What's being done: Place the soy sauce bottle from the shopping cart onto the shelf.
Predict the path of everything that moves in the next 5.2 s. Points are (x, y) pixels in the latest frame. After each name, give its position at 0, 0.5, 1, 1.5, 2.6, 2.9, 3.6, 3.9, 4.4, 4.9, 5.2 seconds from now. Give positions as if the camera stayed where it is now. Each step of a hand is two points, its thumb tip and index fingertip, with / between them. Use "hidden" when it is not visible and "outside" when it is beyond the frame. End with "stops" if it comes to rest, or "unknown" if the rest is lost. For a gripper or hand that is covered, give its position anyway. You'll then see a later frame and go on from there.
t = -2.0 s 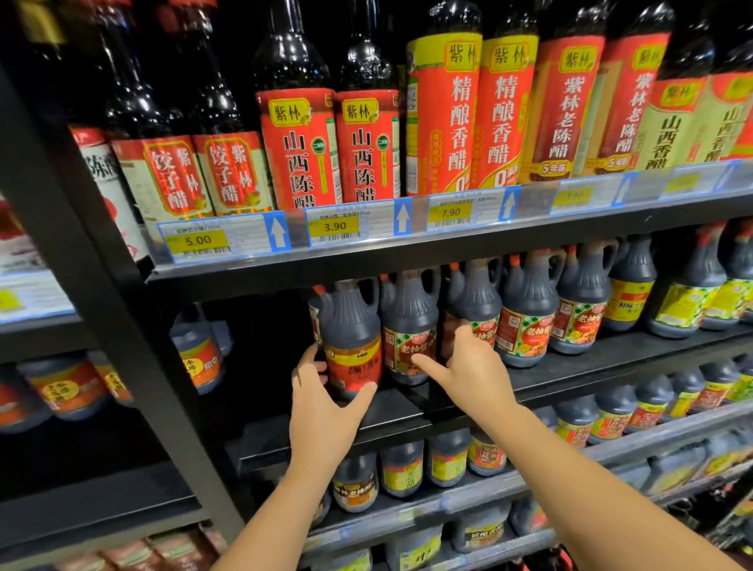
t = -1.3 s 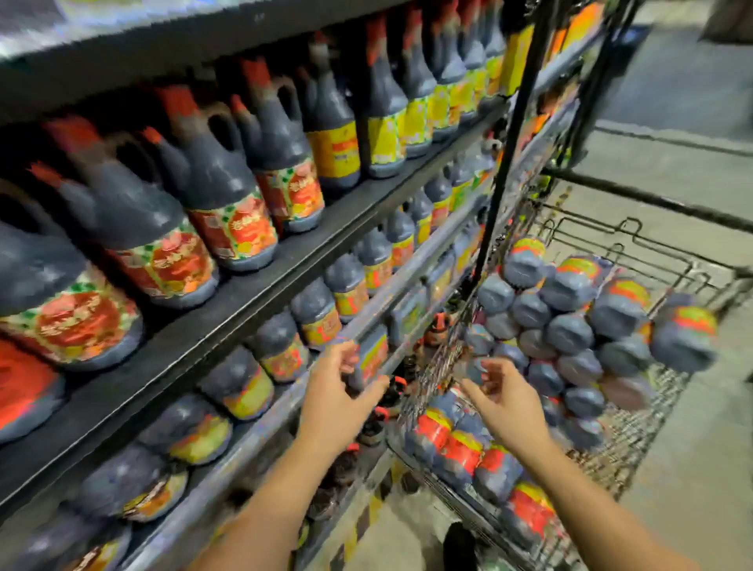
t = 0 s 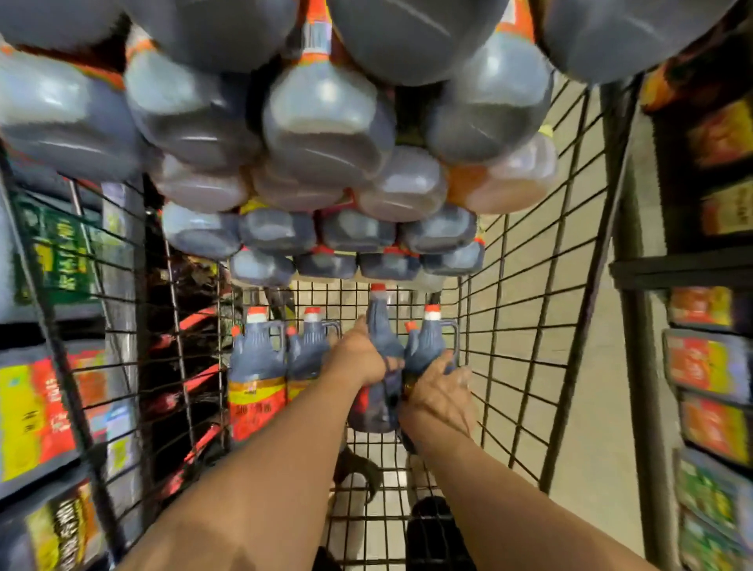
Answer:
soy sauce bottle with red and yellow label: (376, 359) (381, 355) (270, 376) outside hidden hidden hidden hidden hidden hidden hidden
soy sauce bottle with red and yellow label: (426, 365) (426, 367) (415, 377) (339, 389) hidden hidden hidden hidden hidden hidden hidden
left hand: (417, 364)/(378, 330) (403, 377)/(375, 316) (307, 401)/(246, 347) outside unknown
right hand: (415, 386)/(453, 350) (419, 382)/(449, 349) (386, 393)/(416, 349) (309, 427)/(339, 334) unknown

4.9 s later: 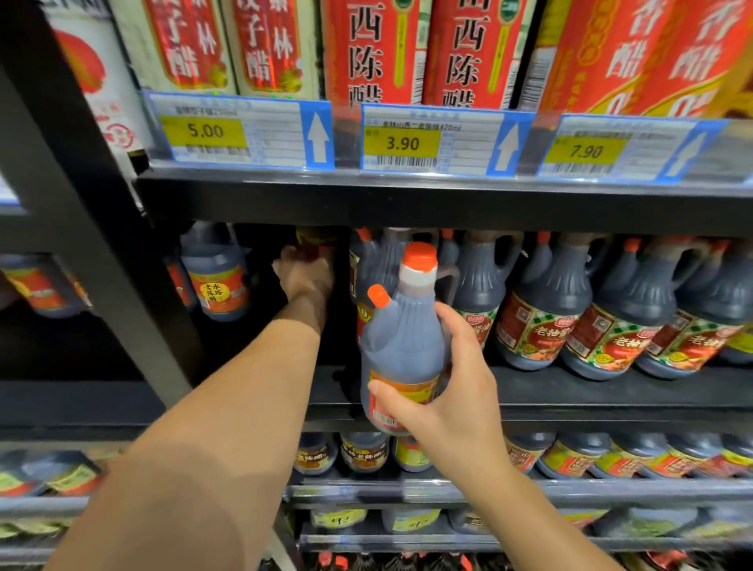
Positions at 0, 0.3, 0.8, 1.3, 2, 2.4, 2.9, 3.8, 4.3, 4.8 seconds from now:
soy sauce bottle with red and yellow label: (315, 241) (304, 256) (304, 256) hidden hidden hidden hidden hidden hidden hidden
soy sauce bottle with red and yellow label: (405, 344) (399, 350) (328, 336) (314, 297) (314, 267) (321, 258) (326, 254) hidden hidden hidden
left hand: (322, 256)/(307, 258) (319, 338)/(314, 311) (357, 413)/(302, 341) (340, 352)/(290, 307) (326, 307)/(288, 274) (327, 288)/(291, 259) (331, 283)/(301, 257) outside outside outside
right hand: (371, 390)/(422, 306) (363, 387)/(419, 306) (288, 383)/(345, 300) (366, 368)/(382, 321) (424, 406)/(428, 390) (422, 405)/(428, 390) (424, 405)/(425, 385) outside outside outside

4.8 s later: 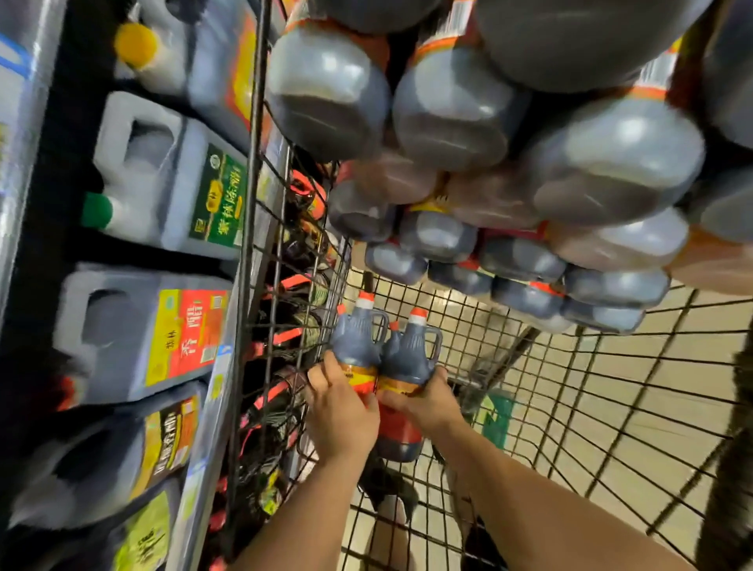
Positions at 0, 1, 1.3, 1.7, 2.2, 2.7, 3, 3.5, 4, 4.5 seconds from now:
soy sauce bottle with red and yellow label: (356, 351) (353, 412) outside hidden hidden hidden hidden hidden hidden hidden
soy sauce bottle with red and yellow label: (405, 386) (456, 404) (442, 486) hidden hidden hidden hidden hidden hidden hidden
left hand: (374, 390)/(328, 350) (398, 438)/(342, 401) outside unknown
right hand: (381, 398)/(411, 379) (428, 448)/(469, 395) outside/(446, 553) unknown

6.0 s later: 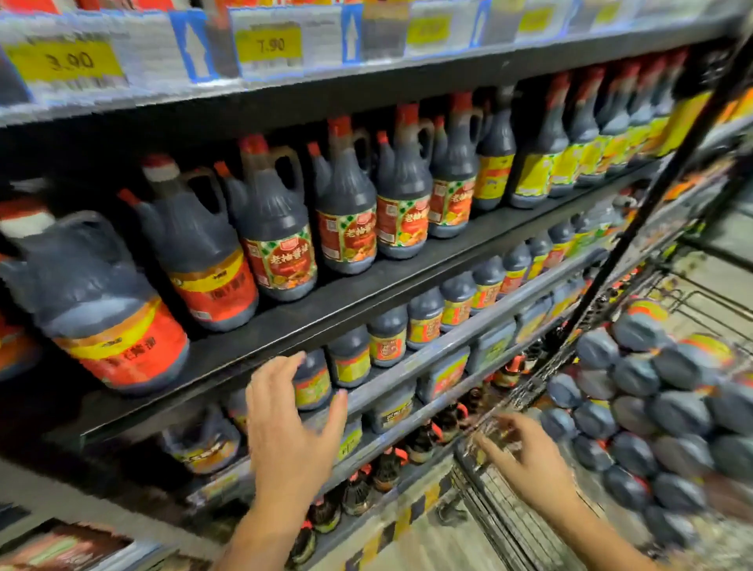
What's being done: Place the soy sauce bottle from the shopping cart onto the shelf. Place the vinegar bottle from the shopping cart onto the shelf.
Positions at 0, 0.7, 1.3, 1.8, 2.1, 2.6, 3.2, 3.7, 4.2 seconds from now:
black wire shopping cart: (612, 436) (612, 436) (642, 441) (621, 426) (613, 425) (583, 451) (536, 506) (483, 551) outside
left hand: (340, 389)/(303, 355) (618, 532)/(583, 486) outside outside outside outside outside outside outside
right hand: (474, 438)/(487, 418) (738, 548)/(740, 516) outside outside outside/(752, 561) outside outside outside outside

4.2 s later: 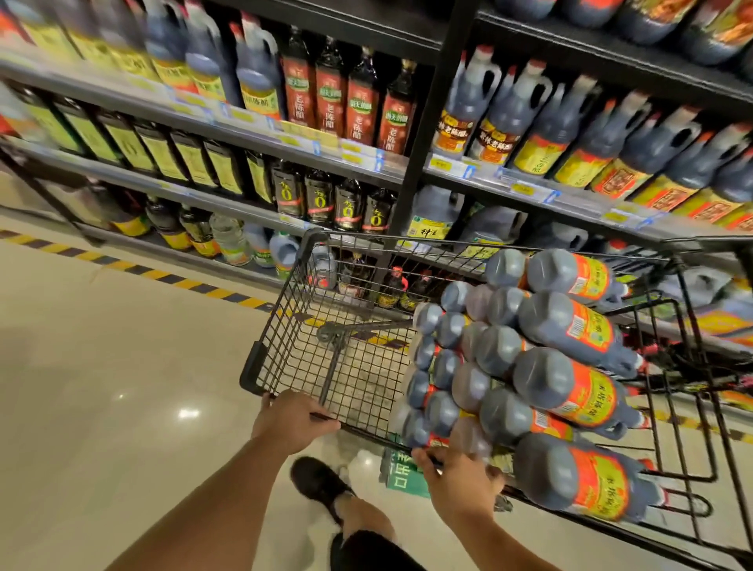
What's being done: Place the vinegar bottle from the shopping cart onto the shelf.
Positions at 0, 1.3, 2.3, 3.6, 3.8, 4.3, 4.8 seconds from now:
black wire shopping cart: (471, 365) (414, 336) (431, 365) stops
large vinegar jug with orange and yellow label: (574, 330) (574, 330) (574, 330) (488, 325) (489, 326) (493, 294) (454, 74)
large vinegar jug with orange and yellow label: (574, 389) (574, 389) (574, 389) (470, 434) (464, 425) (479, 415) (500, 307)
left hand: (341, 418)/(332, 412) (212, 360)/(227, 347) (252, 177)/(274, 174) (496, 314)/(520, 299) (495, 329)/(527, 295) (489, 287)/(523, 265) (387, 62)/outside
right hand: (420, 447)/(425, 451) (322, 407)/(332, 419) (274, 229)/(305, 239) (505, 326)/(512, 371) (505, 325)/(508, 389) (483, 304)/(494, 355) (397, 95)/(484, 110)

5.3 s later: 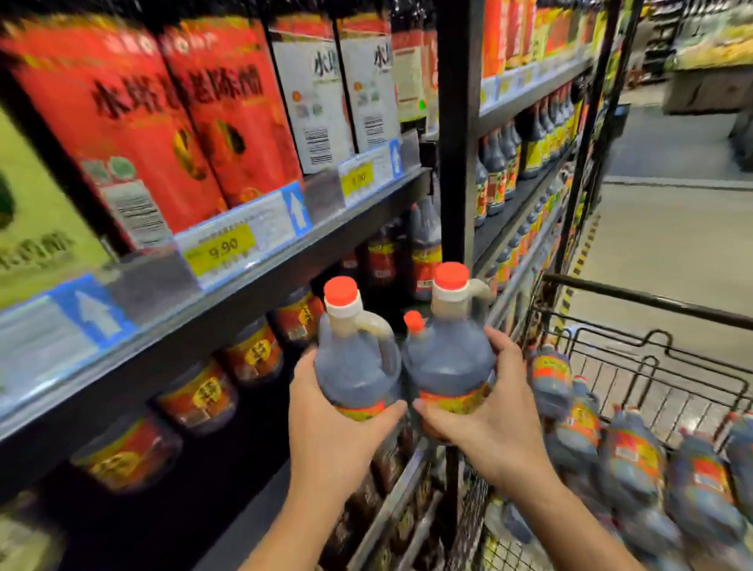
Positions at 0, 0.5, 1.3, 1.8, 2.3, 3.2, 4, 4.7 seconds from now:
large vinegar jug with orange and yellow label: (356, 365) (280, 363) (266, 344) (272, 350) stops
large vinegar jug with orange and yellow label: (449, 353) (346, 325) (320, 313) (324, 323) stops
large vinegar jug with orange and yellow label: (549, 379) (549, 379) (549, 379) (549, 379) (549, 379) (552, 372) (558, 381) (361, 393)
large vinegar jug with orange and yellow label: (741, 471) (741, 471) (741, 471) (741, 471) (741, 471) outside (721, 436) (472, 377)
left hand: (405, 408)/(361, 355) (329, 373)/(236, 362) (308, 352)/(224, 348) (372, 380)/(333, 364) (597, 399)/(583, 380) (586, 382)/(536, 344) (595, 408)/(548, 371) (428, 444)/(341, 384)
right hand: (413, 411)/(471, 330) (331, 361)/(361, 301) (315, 343)/(338, 285) (411, 344)/(420, 314) (643, 396)/(659, 387) (723, 436)/outside (686, 434)/(740, 423) (437, 430)/(482, 335)

